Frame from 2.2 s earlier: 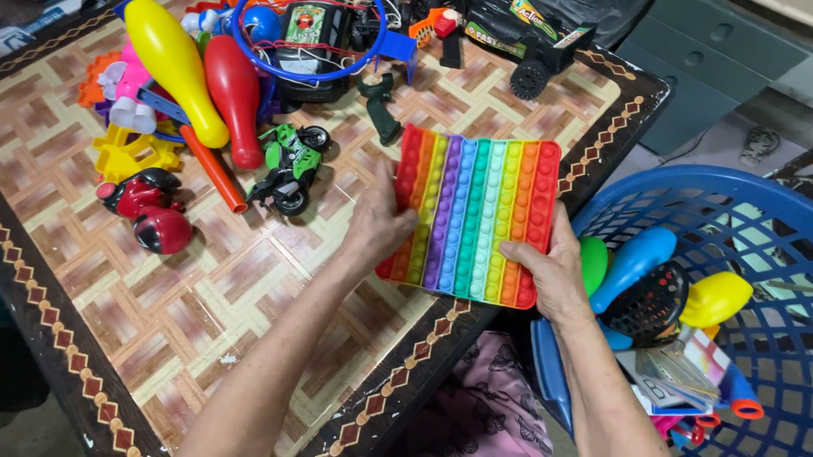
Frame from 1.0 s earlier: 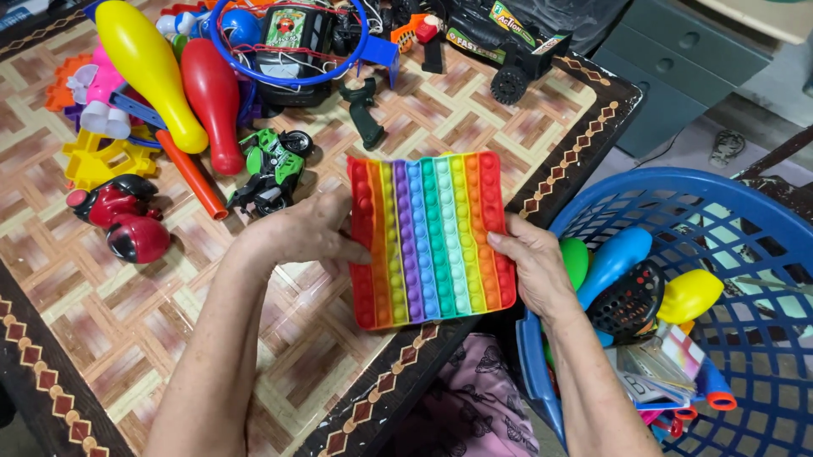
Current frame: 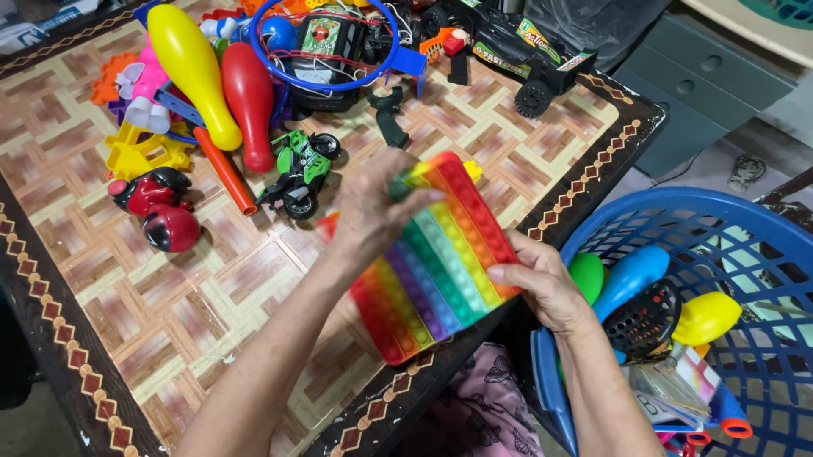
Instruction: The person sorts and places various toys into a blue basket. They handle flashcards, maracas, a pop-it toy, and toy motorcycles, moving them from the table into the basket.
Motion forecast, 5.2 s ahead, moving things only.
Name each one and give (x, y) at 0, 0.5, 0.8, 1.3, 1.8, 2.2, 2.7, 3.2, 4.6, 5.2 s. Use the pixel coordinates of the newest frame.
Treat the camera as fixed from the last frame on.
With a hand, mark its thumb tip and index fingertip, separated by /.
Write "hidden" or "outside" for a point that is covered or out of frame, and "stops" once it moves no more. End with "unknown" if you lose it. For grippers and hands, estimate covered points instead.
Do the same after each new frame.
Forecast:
rainbow pop-it toy: (429, 260) (451, 254) (442, 266) (439, 275) (434, 275) (437, 273) (445, 280) (440, 277) (440, 266) (439, 263)
left hand: (442, 199)/(419, 180) (430, 184)/(402, 165) (423, 193)/(403, 166) (411, 195)/(397, 181) (419, 222)/(415, 188) (425, 215)/(417, 179) (416, 218)/(412, 188) (404, 227)/(411, 192) (411, 220)/(396, 165) (425, 252)/(458, 248)
right hand: (493, 271)/(479, 242) (526, 234)/(523, 219) (515, 246)/(514, 230) (512, 237)/(509, 225) (507, 247)/(510, 223) (504, 246)/(510, 226) (498, 250)/(505, 234) (510, 243)/(518, 221) (490, 257)/(519, 206) (504, 249)/(525, 206)

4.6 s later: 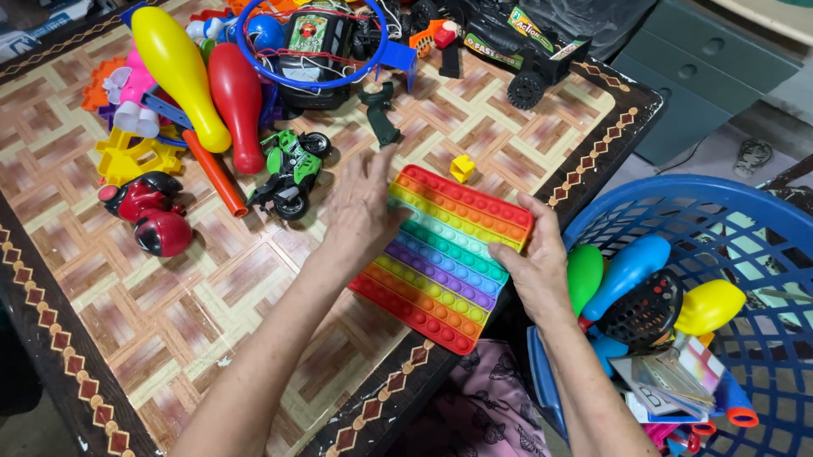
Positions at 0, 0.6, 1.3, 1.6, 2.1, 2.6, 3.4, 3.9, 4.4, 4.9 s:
rainbow pop-it toy: (440, 259) (439, 256) (443, 251) (441, 252) (441, 249) (443, 251) (455, 251) (452, 257) (446, 263) (450, 256)
left hand: (409, 213)/(392, 157) (424, 245)/(458, 240) (434, 251)/(470, 236) (428, 252)/(470, 239) (392, 195)/(369, 170) (401, 208)/(400, 189) (404, 217)/(407, 192) (404, 212)/(407, 195) (392, 215)/(395, 197) (399, 204)/(408, 186)
right hand: (491, 249)/(520, 196) (504, 241)/(525, 196) (514, 233)/(533, 195) (514, 233)/(531, 196) (517, 233)/(524, 197) (487, 248)/(531, 194) (502, 243)/(555, 198) (502, 246)/(546, 200) (498, 248)/(535, 202) (529, 254)/(530, 231)

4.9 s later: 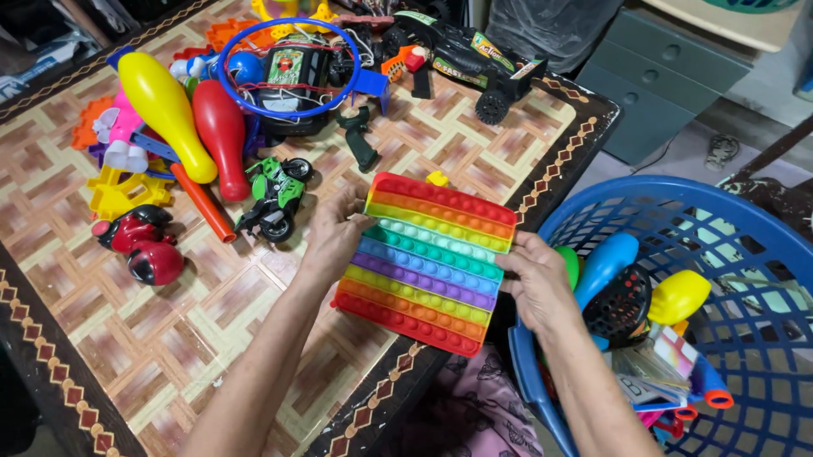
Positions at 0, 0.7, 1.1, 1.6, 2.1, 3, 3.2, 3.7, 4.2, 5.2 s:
rainbow pop-it toy: (426, 264) (584, 284) (621, 288) (632, 284) (643, 283) (652, 286) (669, 282) (684, 280) (788, 290) (686, 277)
left hand: (373, 218)/(379, 200) (518, 243)/(524, 224) (554, 245)/(559, 228) (564, 244)/(564, 230) (576, 285)/(565, 221) (584, 282)/(571, 232) (587, 285)/(573, 239) (594, 284)/(575, 259) (588, 300)/(590, 263) (583, 300)/(588, 269)
right hand: (499, 255)/(499, 234) (665, 292)/(683, 261) (696, 308)/(722, 272) (670, 307)/(719, 260) (683, 304)/(724, 267) (695, 304)/(730, 277) (711, 306)/(750, 279) (739, 303)/(778, 285) outside (683, 312)/(705, 280)

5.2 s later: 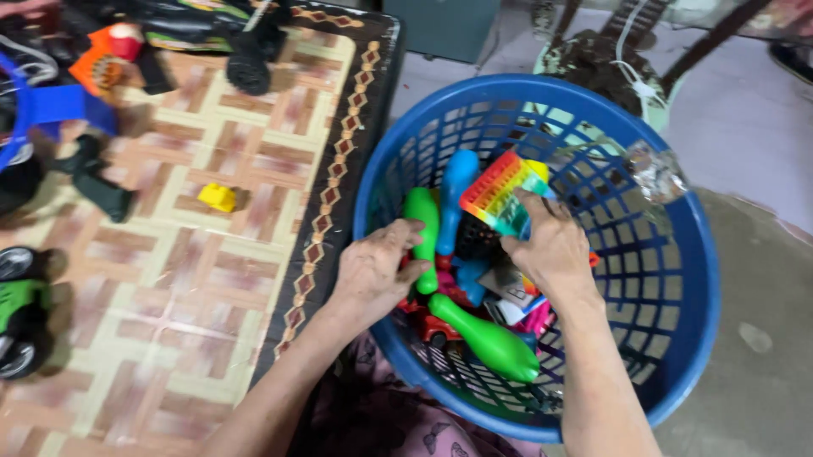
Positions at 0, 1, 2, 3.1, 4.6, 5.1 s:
rainbow pop-it toy: (506, 197) (510, 226) stops
small yellow building block: (217, 197) (217, 197) hidden (421, 249) (438, 249) (463, 257)
left hand: (423, 264)/(415, 229) (340, 235)/(329, 212) (236, 214)/(225, 182) (405, 270)/(398, 243) (417, 281)/(410, 248) (424, 279)/(424, 241)
right hand: (518, 230)/(525, 189) (350, 259)/(345, 204) (302, 255)/(298, 219) (426, 242)/(416, 236) (426, 264)/(419, 241) (458, 267)/(455, 243)

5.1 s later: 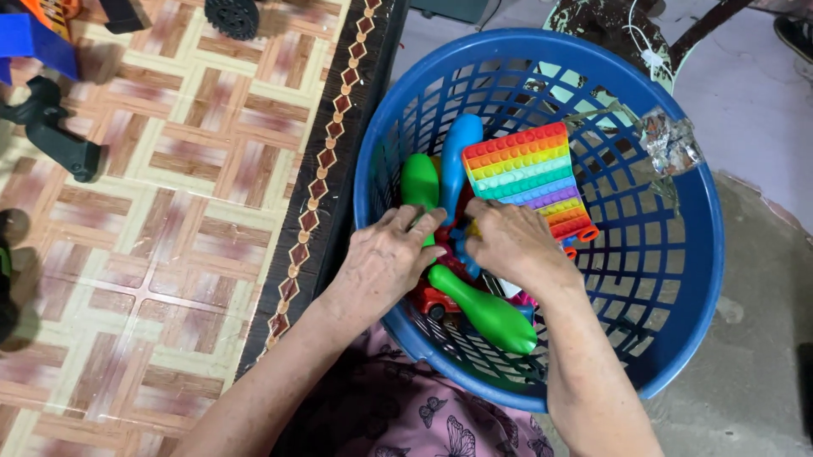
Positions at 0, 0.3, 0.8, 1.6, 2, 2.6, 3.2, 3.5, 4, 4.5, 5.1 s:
small yellow building block: (471, 231) (461, 249) stops
green toy motorcycle: (4, 273) (4, 273) (4, 273) (4, 273) outside (200, 226) (241, 207) (262, 200) (251, 204) (242, 202) (240, 203)
left hand: (441, 254)/(442, 213) (435, 251)/(432, 206) (408, 235)/(399, 192) (69, 229)/(19, 200) outside (183, 240)/(142, 199) (245, 251)/(176, 220) (240, 255)/(194, 205) (198, 256)/(159, 194) (179, 267)/(165, 228) (167, 248)/(163, 234)
right hand: (474, 242)/(470, 216) (485, 241)/(489, 223) (424, 231)/(429, 200) (246, 267)/(236, 235) (239, 272)/(228, 240) (247, 264)/(230, 228) (270, 237)/(261, 181) (293, 211)/(284, 160) (295, 214)/(275, 168) (293, 210)/(284, 169) (293, 216)/(278, 165)

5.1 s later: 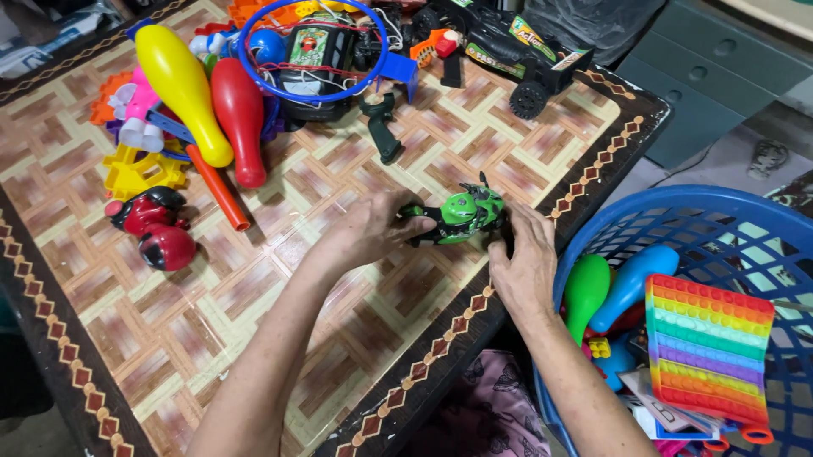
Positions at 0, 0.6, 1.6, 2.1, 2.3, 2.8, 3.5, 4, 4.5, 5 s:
green toy motorcycle: (460, 216) (480, 211) (462, 229) (464, 230) (454, 231) (448, 236) (456, 231) (588, 304) (684, 335) (689, 340)
left hand: (432, 222)/(420, 212) (485, 244)/(440, 231) (418, 231)/(424, 203) (410, 237)/(414, 218) (403, 241)/(406, 220) (399, 258)/(403, 230) (407, 244)/(410, 225) (536, 307)/(537, 278) (608, 342)/(620, 299) (618, 344)/(628, 303)
right hand: (500, 243)/(510, 202) (497, 232)/(511, 210) (494, 250)/(491, 212) (500, 238)/(500, 207) (486, 242)/(486, 209) (486, 247)/(480, 217) (486, 244)/(499, 218) (625, 313)/(626, 287) (721, 345)/(732, 314) (711, 347)/(727, 316)

